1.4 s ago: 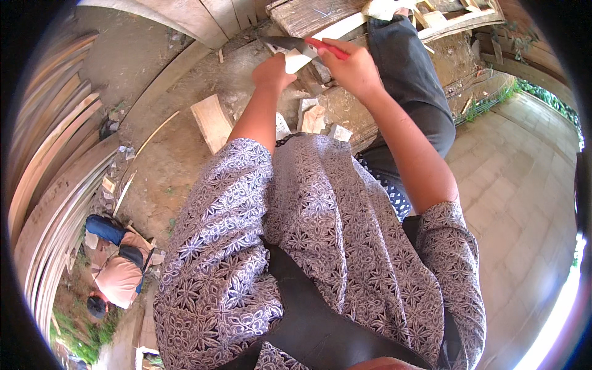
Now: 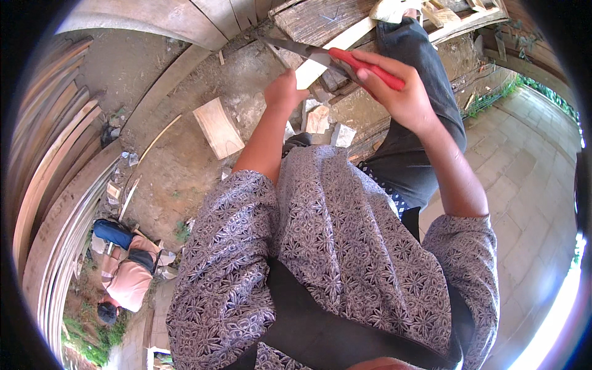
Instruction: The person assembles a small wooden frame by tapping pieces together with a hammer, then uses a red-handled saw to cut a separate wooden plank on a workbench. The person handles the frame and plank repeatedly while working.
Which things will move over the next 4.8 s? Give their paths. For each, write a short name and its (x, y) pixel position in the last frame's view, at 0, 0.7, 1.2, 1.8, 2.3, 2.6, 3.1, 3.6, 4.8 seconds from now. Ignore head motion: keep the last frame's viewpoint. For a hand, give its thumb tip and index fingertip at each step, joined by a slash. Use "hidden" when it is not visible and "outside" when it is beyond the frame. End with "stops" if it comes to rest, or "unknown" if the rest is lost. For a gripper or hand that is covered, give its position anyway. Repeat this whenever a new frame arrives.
red-handled hand saw: (326, 55) (339, 78) (316, 63) (321, 68) (326, 81) (318, 88) (315, 113) (491, 162) (489, 40)
short wooden block: (306, 75) (309, 75) (308, 76) (301, 69) (292, 66) (286, 65) (244, 143) (270, 54) (312, 45)
left hand: (307, 93)/(291, 79) (309, 94)/(296, 80) (309, 95)/(297, 82) (304, 90)/(290, 76) (304, 79)/(291, 65) (296, 76)/(277, 73) (246, 136)/(251, 131) (279, 52)/(276, 53) (308, 44)/(301, 29)
right hand: (360, 76)/(356, 56) (375, 106)/(372, 84) (338, 67)/(331, 55) (342, 73)/(339, 64) (339, 98)/(339, 85) (330, 102)/(332, 89) (334, 114)/(330, 97) (496, 261)/(508, 227) (470, 63)/(480, 55)

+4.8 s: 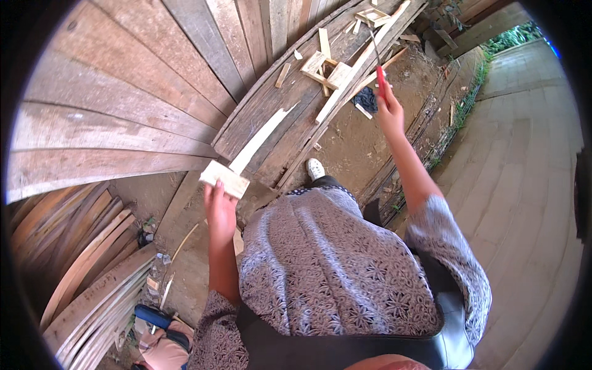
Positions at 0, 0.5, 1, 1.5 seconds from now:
red-handled hand saw: (378, 61) (355, 37) (355, 41) (355, 43)
short wooden block: (225, 179) (254, 268) (267, 254) (256, 219)
left hand: (218, 182)/(217, 169) (246, 271)/(243, 267) (261, 256)/(256, 253) (247, 220)/(244, 212)
right hand: (378, 99)/(385, 82) (350, 64)/(350, 52) (334, 71)/(345, 68) (323, 69)/(335, 67)

